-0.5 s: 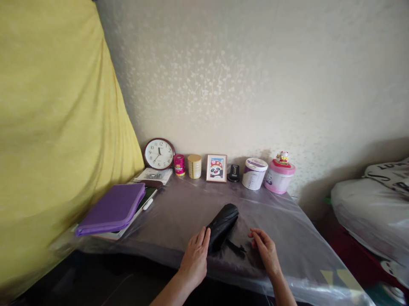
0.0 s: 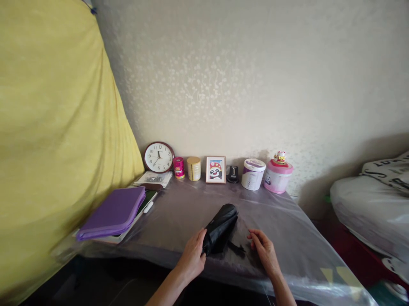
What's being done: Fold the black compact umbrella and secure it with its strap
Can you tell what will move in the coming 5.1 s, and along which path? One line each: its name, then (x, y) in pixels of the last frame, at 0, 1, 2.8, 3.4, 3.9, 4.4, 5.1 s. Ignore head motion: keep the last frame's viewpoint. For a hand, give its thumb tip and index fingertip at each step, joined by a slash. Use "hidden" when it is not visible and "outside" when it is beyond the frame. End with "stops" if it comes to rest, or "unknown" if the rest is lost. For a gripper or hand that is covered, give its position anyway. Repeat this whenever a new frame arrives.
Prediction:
black compact umbrella: (220, 228) (213, 226) (214, 213) (224, 225) (224, 228) stops
left hand: (201, 255)/(206, 230) (190, 242)/(192, 218) (206, 239)/(201, 247) (207, 248)/(202, 225) (207, 249)/(202, 224) (209, 263)/(210, 234) (209, 256)/(214, 229)
right hand: (251, 233)/(249, 231) (252, 235)/(248, 233) (231, 221)/(228, 228) (261, 246)/(262, 249) (230, 213)/(223, 204) (214, 206)/(210, 208) (212, 210)/(209, 211)

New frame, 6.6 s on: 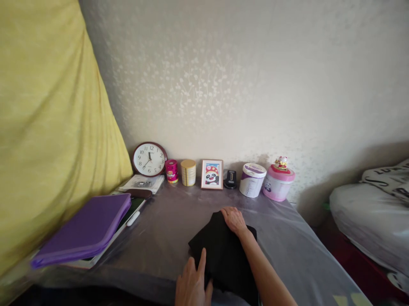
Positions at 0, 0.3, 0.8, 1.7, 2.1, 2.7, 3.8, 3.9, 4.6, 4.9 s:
left hand: (203, 281)/(203, 249) (205, 278)/(203, 249) (205, 279)/(203, 250) (205, 276)/(201, 255) (210, 272)/(213, 260) (214, 278)/(213, 249) (206, 281)/(211, 247) (205, 280)/(212, 247) (209, 280)/(209, 246) (206, 288)/(205, 246)
right hand: (225, 210)/(222, 213) (256, 223)/(253, 221) (253, 253)/(253, 248) (209, 222)/(213, 216) (208, 223)/(207, 219) (209, 244)/(200, 241) (225, 208)/(223, 212) (236, 210)/(232, 210) (252, 249)/(251, 248) (247, 244)/(244, 243)

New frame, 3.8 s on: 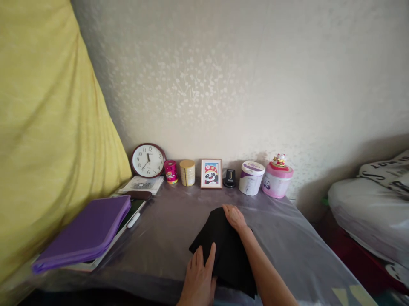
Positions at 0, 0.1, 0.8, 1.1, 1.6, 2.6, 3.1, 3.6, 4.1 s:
left hand: (207, 279)/(212, 246) (206, 278)/(212, 245) (210, 277)/(209, 244) (207, 286)/(206, 244) (204, 282)/(202, 246) (215, 271)/(219, 251) (209, 273)/(212, 246) (209, 279)/(211, 245) (202, 285)/(210, 245)
right hand: (225, 206)/(222, 210) (235, 208)/(232, 208) (252, 246)/(251, 244) (247, 241)/(244, 240) (221, 216)/(221, 215) (207, 227)/(201, 228) (209, 234)/(203, 233) (212, 211)/(209, 216) (243, 218)/(240, 215)

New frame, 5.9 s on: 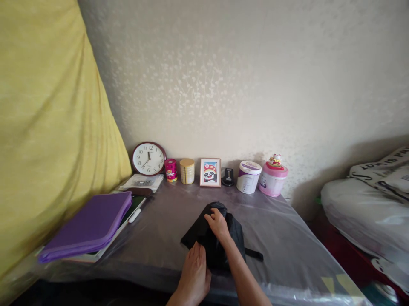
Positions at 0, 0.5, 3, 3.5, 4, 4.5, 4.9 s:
black compact umbrella: (213, 235) (213, 234) (238, 239) (231, 243) (222, 236) (224, 237) (223, 234)
left hand: (202, 272)/(203, 245) (213, 262)/(220, 245) (206, 265)/(205, 227) (205, 263)/(197, 230) (202, 261)/(196, 233) (205, 263)/(200, 233) (205, 261)/(201, 231)

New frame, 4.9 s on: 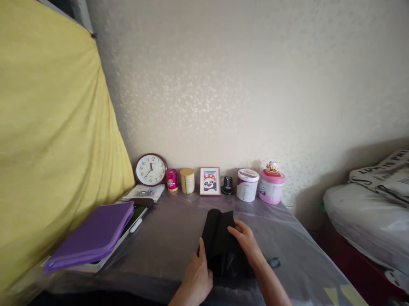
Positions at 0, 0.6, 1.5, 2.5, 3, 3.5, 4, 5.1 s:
left hand: (203, 271)/(200, 240) (206, 276)/(206, 249) (213, 273)/(216, 247) (202, 277)/(216, 245) (202, 274)/(211, 242) (202, 274)/(209, 242) (204, 277)/(208, 244) (213, 258)/(219, 241)
right hand: (229, 226)/(228, 222) (204, 222)/(206, 217) (200, 230)/(195, 232) (226, 209)/(224, 206) (244, 241)/(244, 240) (239, 241)/(240, 239) (217, 217)/(219, 214) (202, 225)/(201, 221)

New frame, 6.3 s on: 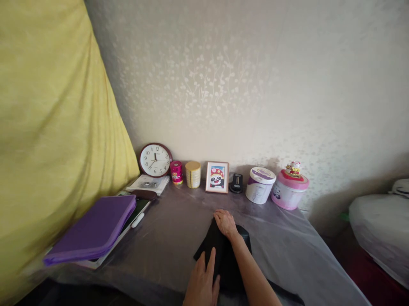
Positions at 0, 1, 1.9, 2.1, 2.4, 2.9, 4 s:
left hand: (213, 277)/(213, 251) (215, 273)/(212, 248) (218, 275)/(215, 251) (218, 274)/(215, 251) (218, 274)/(216, 251) (212, 277)/(213, 262) (216, 276)/(219, 257)
right hand: (216, 214)/(212, 217) (251, 251)/(250, 247) (249, 248)/(249, 247) (251, 245)/(248, 244) (245, 236)/(241, 235) (221, 221)/(221, 219) (207, 243)/(200, 243)

